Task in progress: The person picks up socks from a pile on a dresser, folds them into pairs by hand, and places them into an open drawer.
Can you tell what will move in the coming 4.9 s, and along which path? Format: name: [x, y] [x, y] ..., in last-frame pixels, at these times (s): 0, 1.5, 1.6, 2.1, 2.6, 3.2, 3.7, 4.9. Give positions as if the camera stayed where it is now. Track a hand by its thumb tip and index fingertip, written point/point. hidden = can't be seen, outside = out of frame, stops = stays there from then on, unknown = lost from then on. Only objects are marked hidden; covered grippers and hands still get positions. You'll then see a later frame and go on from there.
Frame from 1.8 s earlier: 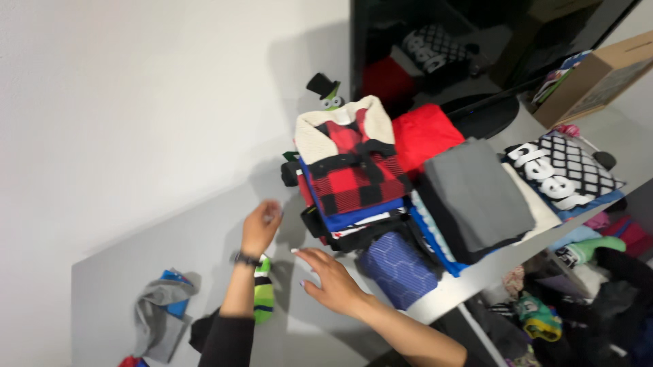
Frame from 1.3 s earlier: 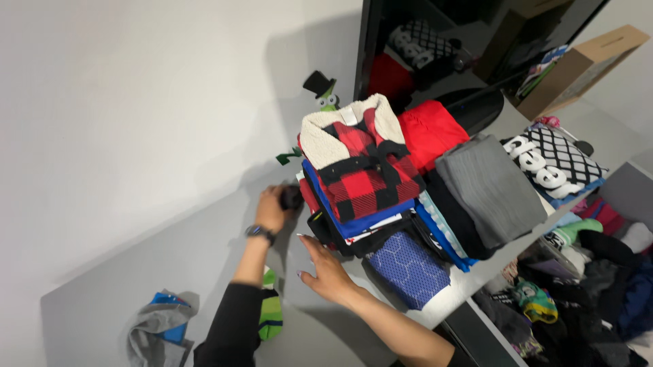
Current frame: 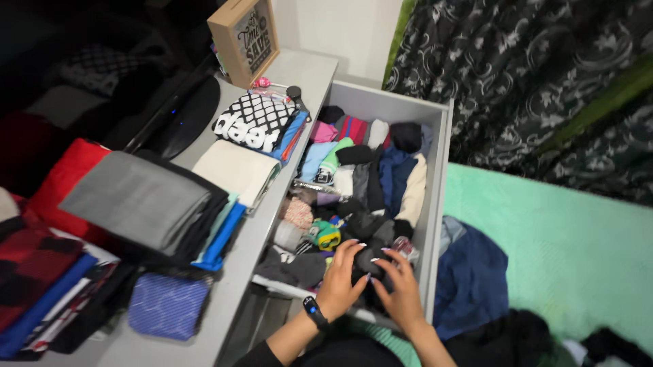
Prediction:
left hand: [364, 276]/[364, 250] outside outside outside outside outside outside outside
right hand: [372, 278]/[375, 261] outside outside outside outside outside outside outside

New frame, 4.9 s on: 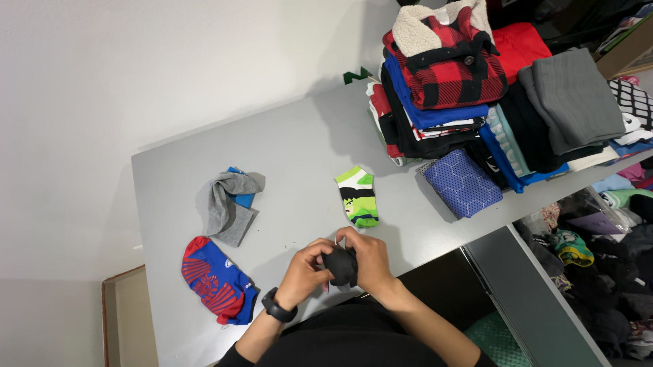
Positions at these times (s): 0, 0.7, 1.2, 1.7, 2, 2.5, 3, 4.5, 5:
black ankle sock with gray heel: [340, 265] [340, 239] [360, 278] [361, 192] [348, 195] [334, 183] stops
gray sock: [229, 204] [229, 204] [229, 204] [232, 201] [234, 200] [237, 198] [348, 224] [351, 180] [349, 153]
light blue patterned sock: [243, 192] [243, 192] [243, 192] [243, 192] [243, 192] [243, 192] [243, 192] [248, 201] [321, 219]
left hand: [339, 271]/[337, 255] [276, 226]/[274, 231] [331, 302]/[328, 298] [342, 169]/[351, 167] [311, 186]/[326, 173] [225, 204]/[227, 198] [320, 225]/[324, 220] [238, 191]/[217, 188] [304, 209]/[299, 207]
right hand: [340, 255]/[340, 242] [357, 238]/[351, 246] [386, 258]/[376, 251] [372, 229]/[356, 222] [361, 241]/[345, 227] [340, 243]/[332, 225] [358, 248]/[359, 209] [333, 224]/[342, 198] [326, 249]/[330, 205]

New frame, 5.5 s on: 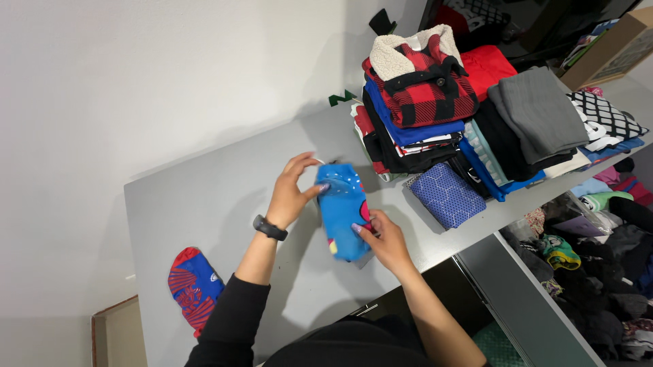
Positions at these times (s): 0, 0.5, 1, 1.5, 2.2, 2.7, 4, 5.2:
gray sock: [364, 259] [364, 259] [364, 259] [364, 259] [377, 191] [523, 243] hidden hidden
light blue patterned sock: [344, 211] [351, 205] [351, 205] [351, 205] [369, 207] [520, 261] hidden hidden
royal blue and red sock: [195, 288] [199, 290] [278, 305] [353, 225] [368, 253] [534, 311] [557, 290] [515, 242]
gray dresser drawer: [582, 260] [582, 260] [582, 260] [582, 260] [582, 260] [582, 260] [582, 260] [549, 232]
left hand: [326, 189]/[318, 169] [228, 336]/[213, 304] [261, 289]/[276, 288] [314, 175]/[321, 175] [367, 230]/[355, 212] [512, 288]/[505, 256] [516, 285]/[521, 268] [583, 340]/[588, 333]
right hand: [352, 233]/[358, 218] [368, 230]/[368, 216] [330, 292]/[322, 244] [364, 241]/[364, 219] [363, 272]/[384, 235] [519, 342]/[520, 316] [577, 315]/[584, 290] [592, 296]/[598, 291]

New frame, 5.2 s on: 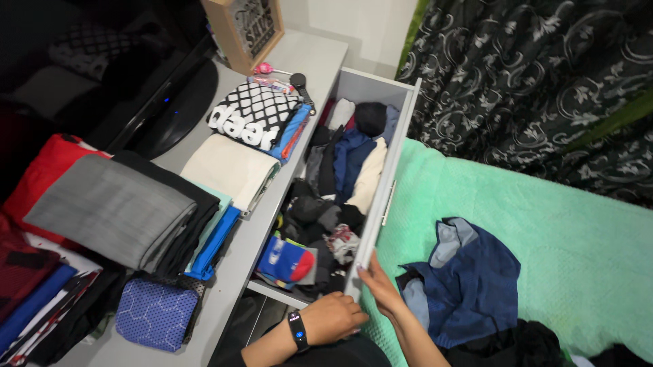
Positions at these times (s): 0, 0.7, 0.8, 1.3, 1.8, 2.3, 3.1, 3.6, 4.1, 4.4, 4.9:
gray dresser drawer: [337, 194] [308, 183] [308, 182] [305, 195] [310, 186] [310, 186] [310, 186] [302, 181] [323, 192] [338, 196] [351, 197]
left hand: [358, 329]/[358, 318] [334, 324]/[334, 312] [332, 326]/[330, 313] [312, 334]/[308, 320] [234, 356]/[232, 341] outside/[173, 364] [306, 293]/[306, 277] [332, 302]/[331, 287] [289, 308]/[287, 292] [218, 317]/[215, 303] [148, 343]/[141, 327]
right hand: [358, 264]/[369, 245] [301, 242]/[301, 225] [295, 238]/[295, 223] [278, 234]/[280, 218] [205, 308]/[194, 296] [177, 320]/[180, 282] [301, 216]/[301, 194] [304, 205]/[300, 188] [348, 219]/[349, 203] [384, 231]/[385, 215] [391, 220]/[395, 209]

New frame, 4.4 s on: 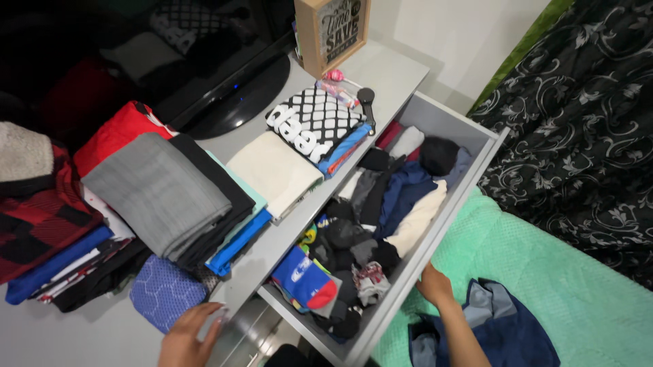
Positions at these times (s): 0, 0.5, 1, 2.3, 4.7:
gray dresser drawer: [372, 224] [387, 231] [414, 240] stops
folded blue hexagon-patterned garment: [167, 293] [167, 293] [167, 293] [367, 271] [409, 142]
left hand: [221, 319]/[223, 303] [154, 321]/[152, 304] [141, 325]/[135, 307] [335, 273]/[337, 251] [323, 331]/[329, 328]
right hand: [410, 277]/[417, 261] [423, 270]/[430, 259] [481, 265]/[486, 259] [382, 278]/[388, 268] [372, 205]/[371, 200]

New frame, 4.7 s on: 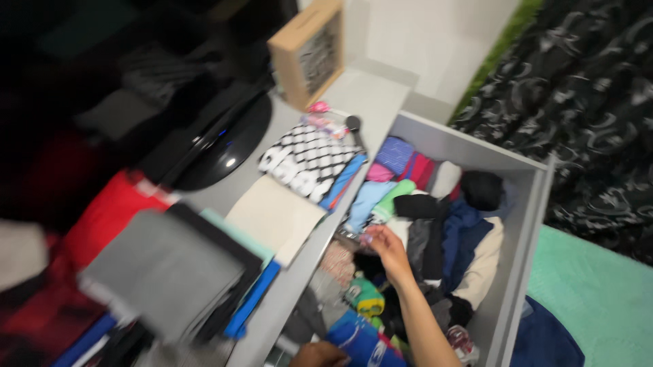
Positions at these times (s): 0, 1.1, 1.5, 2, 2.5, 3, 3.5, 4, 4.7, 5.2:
gray dresser drawer: [418, 260] [418, 260] [418, 260] [418, 260] [418, 260] [418, 260] [417, 267] [401, 259] [360, 243] [345, 231]
folded gray striped garment: [184, 355] outside [334, 358] [422, 190] [395, 155] [400, 149] [400, 149] hidden hidden hidden
left hand: outside outside outside/[317, 341] [323, 286]/[327, 277] [319, 287]/[325, 283] [335, 290]/[341, 285] outside outside outside outside
right hand: [368, 234]/[367, 228] outside [353, 353]/[352, 327] [431, 196]/[436, 188] [399, 160]/[405, 159] [482, 289]/[491, 272] outside outside/[420, 355] [344, 343]/[348, 307] [299, 325]/[311, 289]

